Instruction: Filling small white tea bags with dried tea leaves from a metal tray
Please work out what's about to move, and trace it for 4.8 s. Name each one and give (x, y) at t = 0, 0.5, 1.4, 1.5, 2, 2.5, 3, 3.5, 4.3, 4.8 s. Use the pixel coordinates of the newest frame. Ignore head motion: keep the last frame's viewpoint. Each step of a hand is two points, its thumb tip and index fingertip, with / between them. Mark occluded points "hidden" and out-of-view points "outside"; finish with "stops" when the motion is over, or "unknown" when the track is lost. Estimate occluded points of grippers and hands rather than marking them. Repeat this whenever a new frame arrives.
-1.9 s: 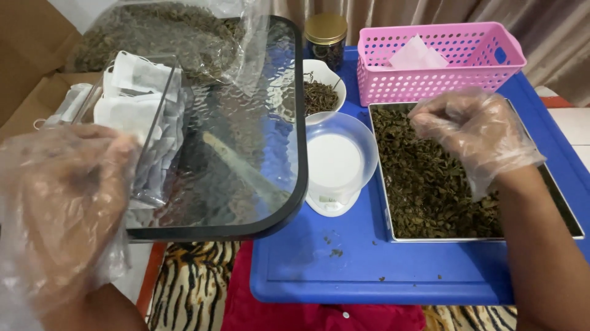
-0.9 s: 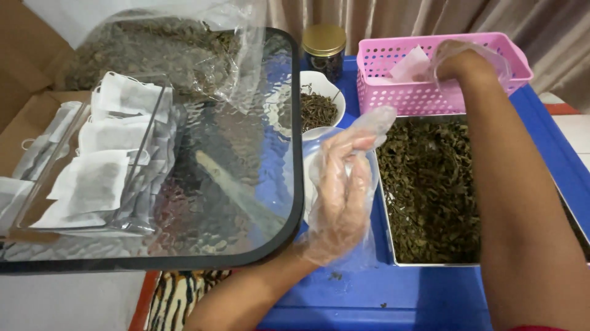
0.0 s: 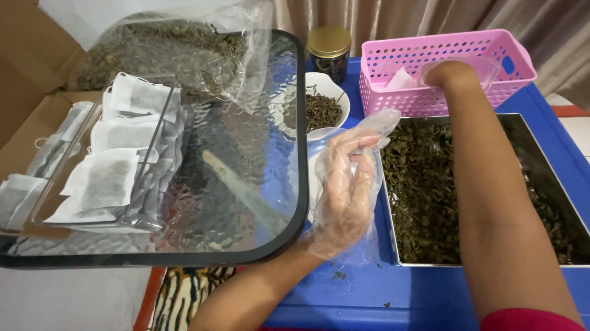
white drawstring tea bag: (402, 81) (401, 77) (422, 48) (425, 44) (441, 22) (410, 184) (417, 181) (412, 162) (422, 154) (416, 143)
left hand: (364, 156)/(377, 140) (365, 154)/(377, 138) (366, 155)/(379, 140) (370, 154)/(381, 138) (370, 153)/(378, 136) (420, 190)/(402, 143) (406, 171)/(405, 165) (409, 176)/(414, 162) (405, 166)/(407, 160) (410, 171)/(408, 161)
right hand: (430, 79)/(420, 77) (412, 76)/(401, 71) (409, 85)/(404, 82) (412, 86)/(408, 82) (465, 21)/outside (416, 157)/(418, 161) (424, 178)/(431, 179) (423, 155)/(446, 157) (410, 166)/(418, 162) (416, 165)/(422, 160)

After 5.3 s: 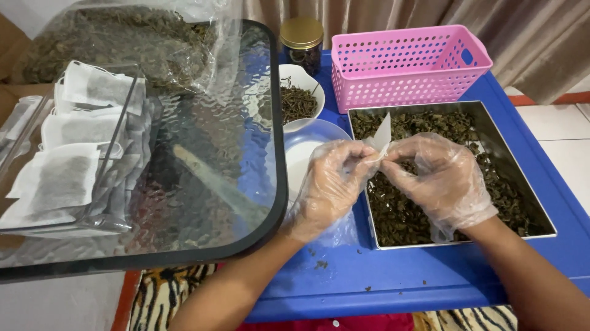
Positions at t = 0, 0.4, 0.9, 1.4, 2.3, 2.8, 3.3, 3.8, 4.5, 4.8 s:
white drawstring tea bag: (382, 138) (380, 141) (373, 140) (385, 141) (391, 180) (387, 172) (386, 169) (386, 156) (389, 174) (390, 176)
left hand: (376, 160)/(375, 155) (382, 165)/(377, 155) (384, 166)/(379, 157) (383, 168)/(378, 158) (384, 170)/(383, 170) (375, 161)/(374, 159) (374, 158)/(372, 158) (384, 166)/(372, 128) (385, 180)/(385, 163) (384, 185)/(385, 172)
right hand: (382, 166)/(385, 158) (385, 163)/(389, 161) (385, 162)/(394, 153) (403, 151)/(397, 154) (405, 176)/(404, 172) (406, 162)/(407, 152) (406, 171)/(406, 146) (409, 151)/(415, 150) (397, 178)/(402, 166) (397, 177)/(400, 169)

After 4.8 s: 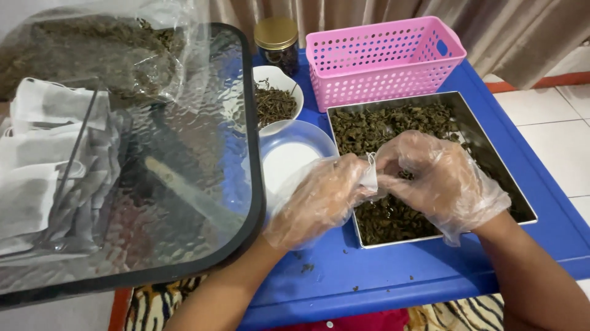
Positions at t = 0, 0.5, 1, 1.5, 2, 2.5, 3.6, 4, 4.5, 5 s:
white drawstring tea bag: (369, 175) (363, 167) (360, 164) (358, 163) (361, 164) (362, 163) (362, 165) (363, 166) (362, 167) (369, 177)
right hand: (375, 175)/(377, 168) (419, 165)/(417, 158) (407, 177)/(420, 177) (422, 188)/(408, 175) (416, 183)/(415, 170) (402, 178)/(379, 154) (422, 155)/(414, 153) (426, 156)/(418, 157) (409, 167)/(405, 166) (409, 166)/(402, 164)

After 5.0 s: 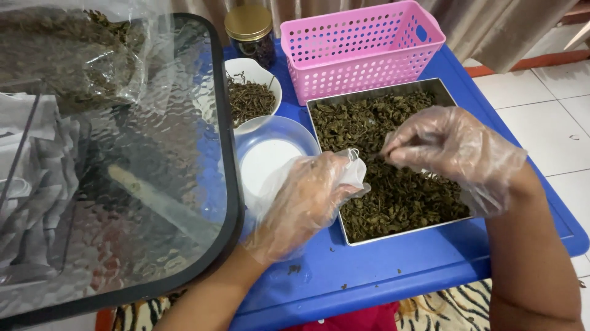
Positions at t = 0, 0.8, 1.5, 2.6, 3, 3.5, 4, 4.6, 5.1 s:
left hand: (355, 184)/(351, 162) (358, 184)/(356, 168) (354, 180)/(353, 158) (341, 167)/(345, 158) (356, 181)/(352, 150) (354, 182)/(355, 155) (351, 181)/(350, 158) (356, 189)/(354, 158) (357, 187)/(351, 157)
right hand: (392, 158)/(385, 156) (376, 172)/(369, 163) (357, 168)/(366, 165) (358, 171)/(358, 148) (359, 182)/(353, 169) (410, 176)/(406, 161) (402, 159)/(391, 149) (395, 158)/(392, 140) (390, 155)/(390, 148)

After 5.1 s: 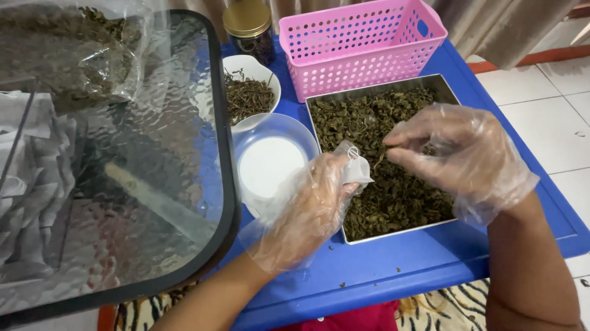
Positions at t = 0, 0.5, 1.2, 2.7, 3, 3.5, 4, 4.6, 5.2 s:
white drawstring tea bag: (356, 169) (351, 169) (347, 173) (353, 176) (354, 176) (360, 183) (364, 186) (359, 181) (361, 182)
pinch of dried tea leaves: hidden hidden hidden hidden hidden (395, 170) (378, 180) (368, 173) (369, 173)
left hand: (355, 185)/(350, 155) (352, 181)/(352, 155) (345, 181)/(348, 150) (349, 181)/(352, 168) (351, 183)/(354, 171) (350, 192)/(357, 164) (349, 202)/(359, 178) (355, 188)/(356, 170) (359, 192)/(357, 171)
right hand: (389, 153)/(388, 146) (372, 177)/(366, 163) (356, 187)/(363, 165) (384, 168)/(394, 168) (388, 166)/(388, 166) (402, 175)/(398, 166) (387, 189)/(375, 176) (382, 169)/(374, 168) (373, 172)/(367, 164)

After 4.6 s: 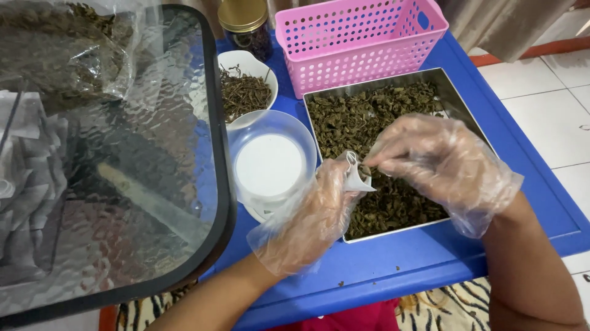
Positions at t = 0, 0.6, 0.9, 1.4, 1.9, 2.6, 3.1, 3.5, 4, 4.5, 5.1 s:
left hand: (352, 186)/(353, 167) (357, 190)/(354, 168) (363, 190)/(358, 169) (364, 190)/(357, 164) (348, 189)/(352, 165) (345, 177)/(348, 181) (363, 193)/(357, 164) (361, 188)/(356, 180) (359, 188)/(365, 173) (365, 194)/(363, 177) (356, 185)/(351, 173)
right hand: (380, 166)/(372, 166) (371, 169)/(365, 161) (371, 171)/(365, 159) (367, 167)/(371, 162) (373, 184)/(358, 175) (365, 199)/(363, 181) (380, 161)/(382, 153) (386, 163)/(377, 159) (383, 163)/(373, 167) (404, 178)/(422, 122) (397, 186)/(404, 176)

